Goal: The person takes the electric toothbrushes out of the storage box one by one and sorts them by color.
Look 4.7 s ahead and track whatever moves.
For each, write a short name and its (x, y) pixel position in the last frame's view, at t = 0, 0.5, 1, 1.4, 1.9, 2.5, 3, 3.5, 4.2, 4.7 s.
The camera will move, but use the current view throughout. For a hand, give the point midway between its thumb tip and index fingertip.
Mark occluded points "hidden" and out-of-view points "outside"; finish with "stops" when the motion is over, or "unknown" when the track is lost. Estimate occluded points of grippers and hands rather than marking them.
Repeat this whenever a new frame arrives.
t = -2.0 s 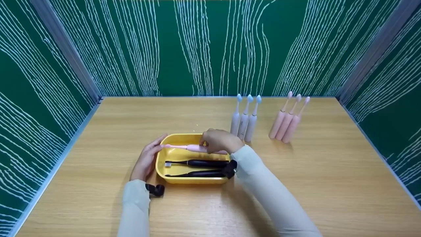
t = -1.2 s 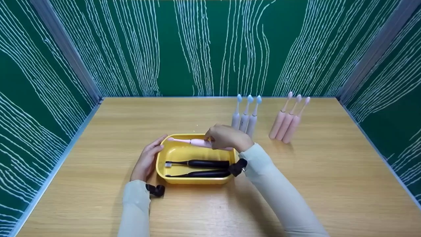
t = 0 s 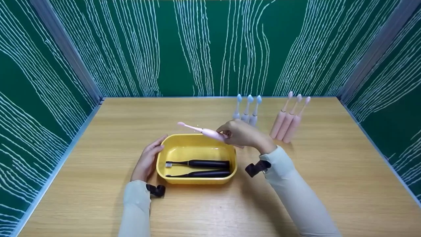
pink electric toothbrush: (210, 134) (219, 130) (230, 126) (241, 125) (258, 123) (277, 121) (291, 123) (300, 125) (302, 127) (303, 128)
right hand: (229, 136) (236, 134) (244, 131) (253, 130) (268, 129) (285, 128) (297, 128) (305, 130) (308, 132) (308, 133)

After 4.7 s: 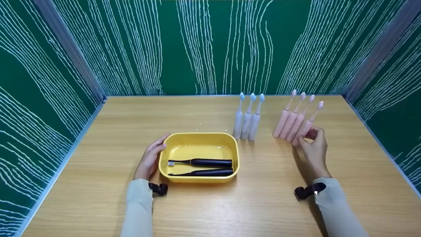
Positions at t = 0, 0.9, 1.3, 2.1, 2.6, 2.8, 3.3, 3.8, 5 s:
right hand: (312, 131) (317, 128) (318, 126) (291, 122) (271, 124) (261, 127) (242, 133) (231, 139) (217, 156)

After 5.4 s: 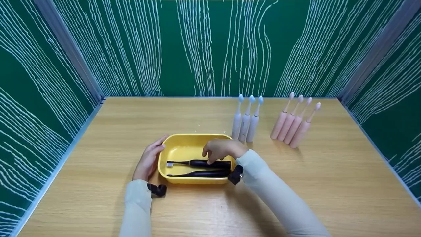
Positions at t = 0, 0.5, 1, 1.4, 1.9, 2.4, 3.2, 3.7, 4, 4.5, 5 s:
black electric toothbrush with gold ring: (199, 163) (199, 163) (199, 166) (199, 166) (199, 164) (199, 161) (200, 152) (204, 147) (207, 142) (217, 137) (230, 133)
right hand: (214, 159) (214, 162) (215, 165) (215, 165) (215, 164) (215, 161) (215, 155) (220, 150) (223, 146) (232, 142) (242, 140)

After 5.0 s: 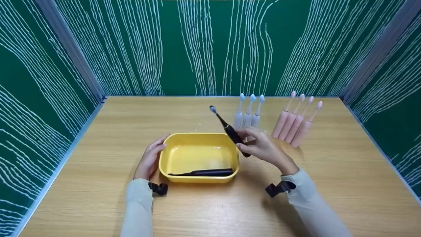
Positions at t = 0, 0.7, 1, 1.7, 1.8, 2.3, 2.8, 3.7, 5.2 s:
black electric toothbrush with gold ring: (231, 132) (254, 132) (262, 134) (272, 142) (272, 142) stops
right hand: (243, 139) (264, 139) (270, 141) (278, 146) (278, 147) (278, 149) (277, 149) (276, 148) (290, 140)

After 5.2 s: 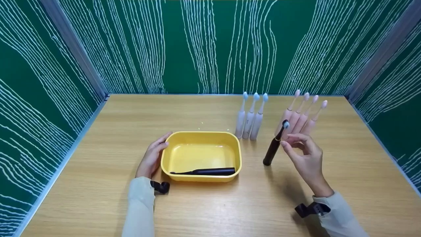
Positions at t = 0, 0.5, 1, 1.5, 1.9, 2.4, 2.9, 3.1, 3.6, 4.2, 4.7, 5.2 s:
right hand: (294, 139) (279, 143) (267, 144) (248, 144) (235, 146) (222, 149) (216, 157) (216, 159) (215, 164) (218, 169) stops

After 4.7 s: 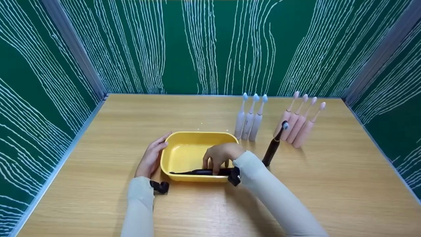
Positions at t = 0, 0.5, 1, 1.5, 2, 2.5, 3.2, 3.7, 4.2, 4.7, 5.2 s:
plain black electric toothbrush: (203, 172) (202, 172) (202, 172) (202, 170) (202, 168) (201, 166) (202, 164) (203, 158) (204, 155) (207, 151) (210, 146)
right hand: (217, 172) (218, 172) (219, 172) (220, 170) (219, 168) (219, 167) (219, 166) (220, 163) (221, 161) (223, 157) (224, 154)

